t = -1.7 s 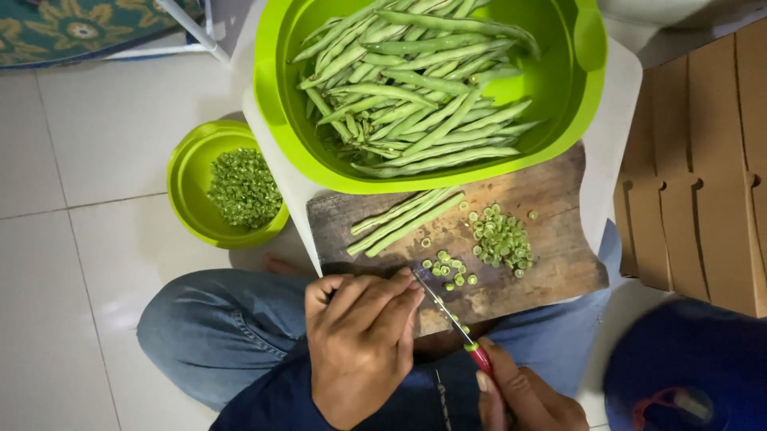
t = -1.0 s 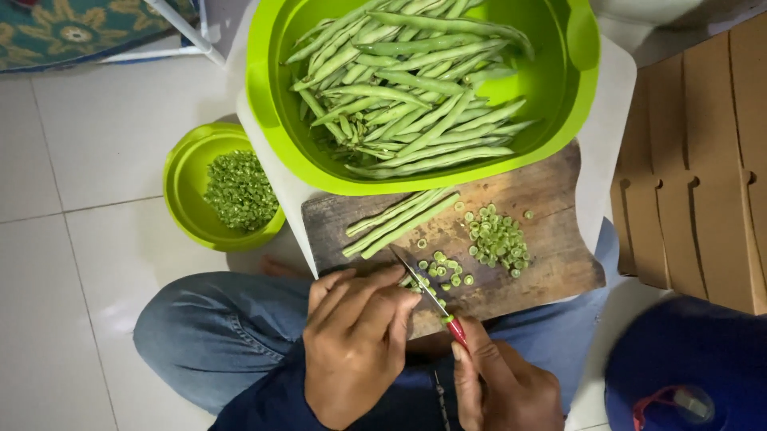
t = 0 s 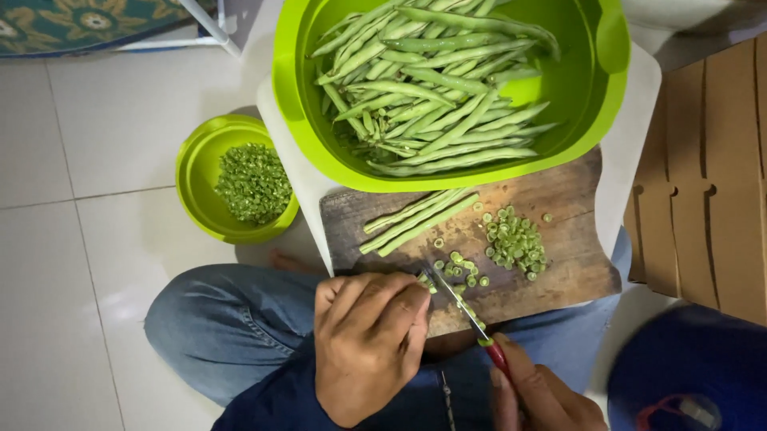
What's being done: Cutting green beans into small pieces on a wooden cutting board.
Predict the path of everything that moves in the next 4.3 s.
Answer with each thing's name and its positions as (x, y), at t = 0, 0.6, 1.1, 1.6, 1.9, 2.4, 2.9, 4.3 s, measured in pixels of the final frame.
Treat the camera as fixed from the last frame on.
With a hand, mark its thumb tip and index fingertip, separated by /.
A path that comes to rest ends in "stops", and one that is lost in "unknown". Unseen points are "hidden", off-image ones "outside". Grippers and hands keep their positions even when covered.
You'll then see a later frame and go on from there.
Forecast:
red-handled paring knife: (475, 328) (479, 341) (478, 340) (467, 322) (499, 333) (501, 330) (483, 338) (469, 331)
right hand: (501, 370)/(500, 341) (507, 381)/(505, 353) (503, 385)/(503, 357) (494, 369)/(491, 337) (526, 373)/(518, 347) (508, 386)/(512, 352) (511, 375)/(506, 347) (489, 372)/(489, 343)

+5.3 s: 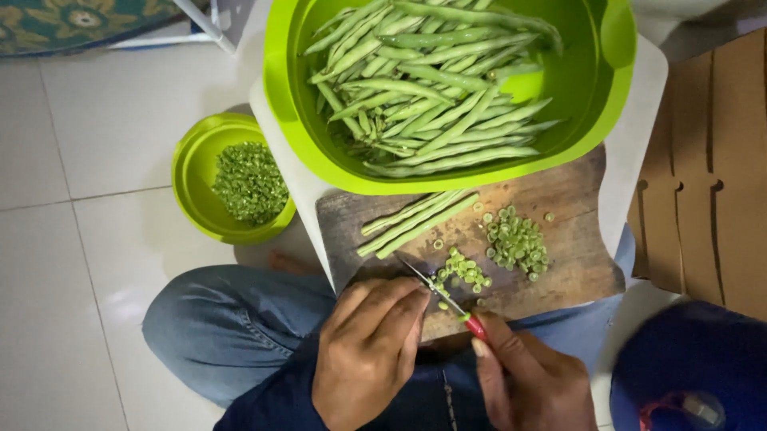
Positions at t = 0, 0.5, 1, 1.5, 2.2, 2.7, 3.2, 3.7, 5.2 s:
red-handled paring knife: (459, 311) (529, 281) (533, 287) (555, 306) (550, 311) (486, 329) (466, 334) (468, 344) (444, 320)
short bunch of green beans: (427, 285) (432, 284) (418, 287) hidden hidden (407, 288) stops
left hand: (422, 312)/(427, 290) (428, 313)/(433, 287) (540, 365)/(551, 299) (559, 379)/(545, 272) (476, 312)/(483, 297) (409, 318)/(398, 288) (406, 312)/(405, 292) (409, 310)/(406, 293) (407, 307)/(396, 292)
right hand: (485, 354)/(482, 321) (549, 328)/(560, 294) (554, 335)/(567, 304) (575, 352)/(593, 325) (571, 357)/(572, 326) (508, 372)/(513, 342) (488, 375)/(492, 349) (494, 387)/(494, 357) (463, 362)/(468, 330)

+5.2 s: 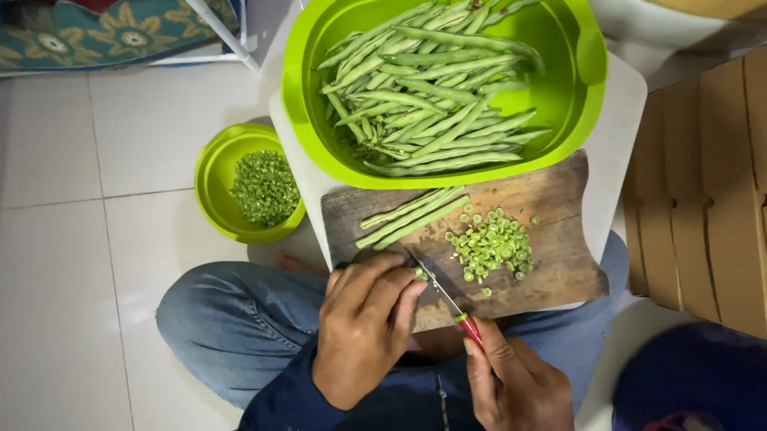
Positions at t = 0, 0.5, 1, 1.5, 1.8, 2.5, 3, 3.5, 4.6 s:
red-handled paring knife: (455, 309) (465, 325) (449, 308) (465, 330) (447, 308) (450, 309) (467, 328) (470, 326) (461, 325)
right hand: (472, 349)/(478, 317) (484, 362)/(488, 338) (466, 344)/(470, 314) (484, 368)/(488, 343) (465, 346)/(467, 316) (469, 346)/(471, 316) (487, 365)/(489, 339) (490, 364)/(495, 337) (480, 362)/(482, 336)

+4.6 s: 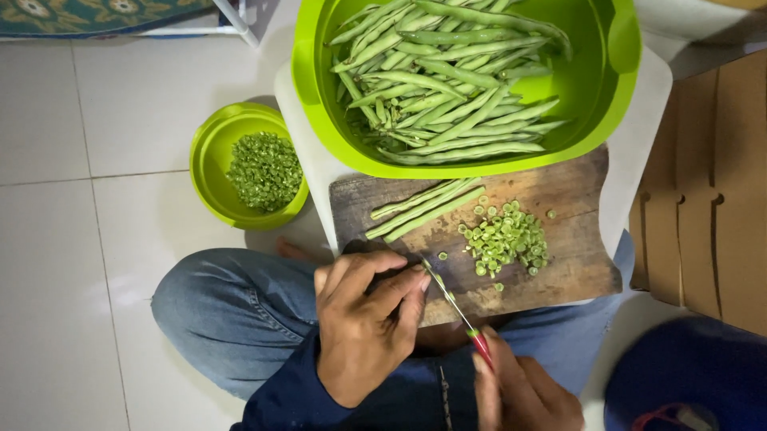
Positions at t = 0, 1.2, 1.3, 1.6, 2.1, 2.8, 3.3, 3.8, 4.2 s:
red-handled paring knife: (466, 323) (448, 295) (449, 296) (460, 301) (468, 330) (449, 307) (469, 330) (462, 322) (461, 321)
right hand: (484, 362)/(487, 335) (469, 330)/(469, 304) (469, 331)/(471, 305) (476, 338)/(478, 314) (485, 368)/(491, 344) (468, 340)/(471, 312) (487, 368)/(494, 342) (478, 358)/(484, 333) (479, 361)/(486, 334)

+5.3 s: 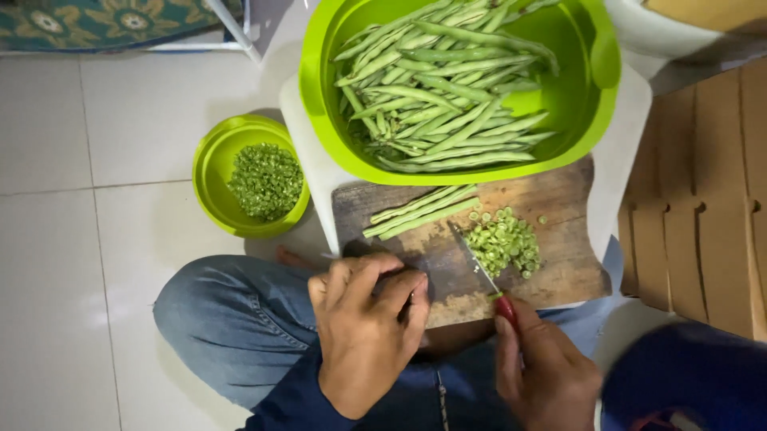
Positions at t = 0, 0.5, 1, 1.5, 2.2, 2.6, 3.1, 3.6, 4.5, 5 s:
red-handled paring knife: (493, 286) (536, 272) (545, 264) (587, 307) (505, 293) (523, 277) (496, 290) (494, 299) (481, 320) (482, 297)
bunch of long trimmed green beans: (422, 211) (422, 211) (422, 211) (422, 211) (447, 207) (437, 237) (443, 259) stops
left hand: (420, 291)/(419, 275) (482, 264)/(488, 239) (576, 352)/(578, 270) (569, 322)/(550, 238) (457, 231)/(442, 203) (438, 257)/(445, 213) (451, 273)/(455, 244) (458, 267)/(455, 242) (454, 265)/(456, 236) (456, 265)/(460, 237)
right hand: (507, 323)/(511, 299) (548, 314)/(559, 286) (565, 312)/(581, 287) (602, 360)/(625, 335) (518, 335)/(526, 306) (536, 321)/(552, 301) (509, 335)/(516, 306) (505, 342)/(515, 313) (497, 359)/(504, 330) (493, 337)/(502, 311)

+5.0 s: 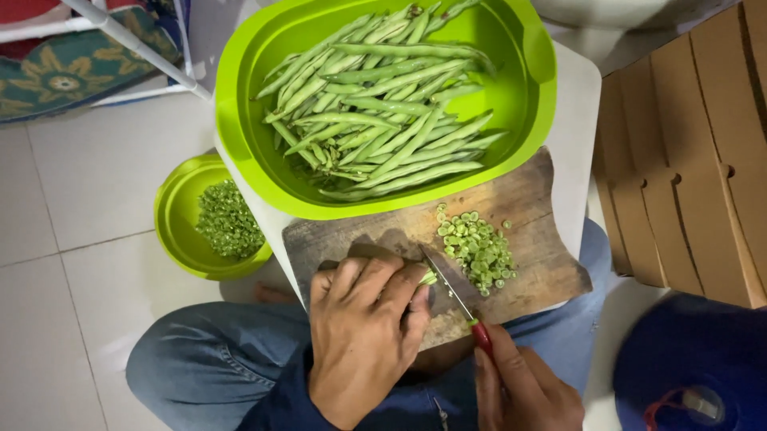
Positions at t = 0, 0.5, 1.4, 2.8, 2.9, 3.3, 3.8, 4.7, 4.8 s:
red-handled paring knife: (466, 312) (464, 314) (475, 339) (462, 315) (469, 325) (471, 334) (458, 313) (447, 299) (456, 306)
left hand: (424, 293)/(425, 263) (425, 293)/(424, 265) (423, 294)/(422, 267) (418, 296)/(418, 274) (418, 295)/(419, 273) (421, 295)/(419, 274) (417, 296)/(417, 272) (416, 299)/(419, 278) (417, 301)/(418, 284)
right hand: (483, 353)/(487, 325) (479, 351)/(484, 324) (497, 375)/(498, 347) (482, 356)/(480, 327) (486, 365)/(488, 335) (495, 376)/(494, 345) (478, 353)/(478, 323) (467, 343)/(470, 310) (473, 348)/(478, 319)

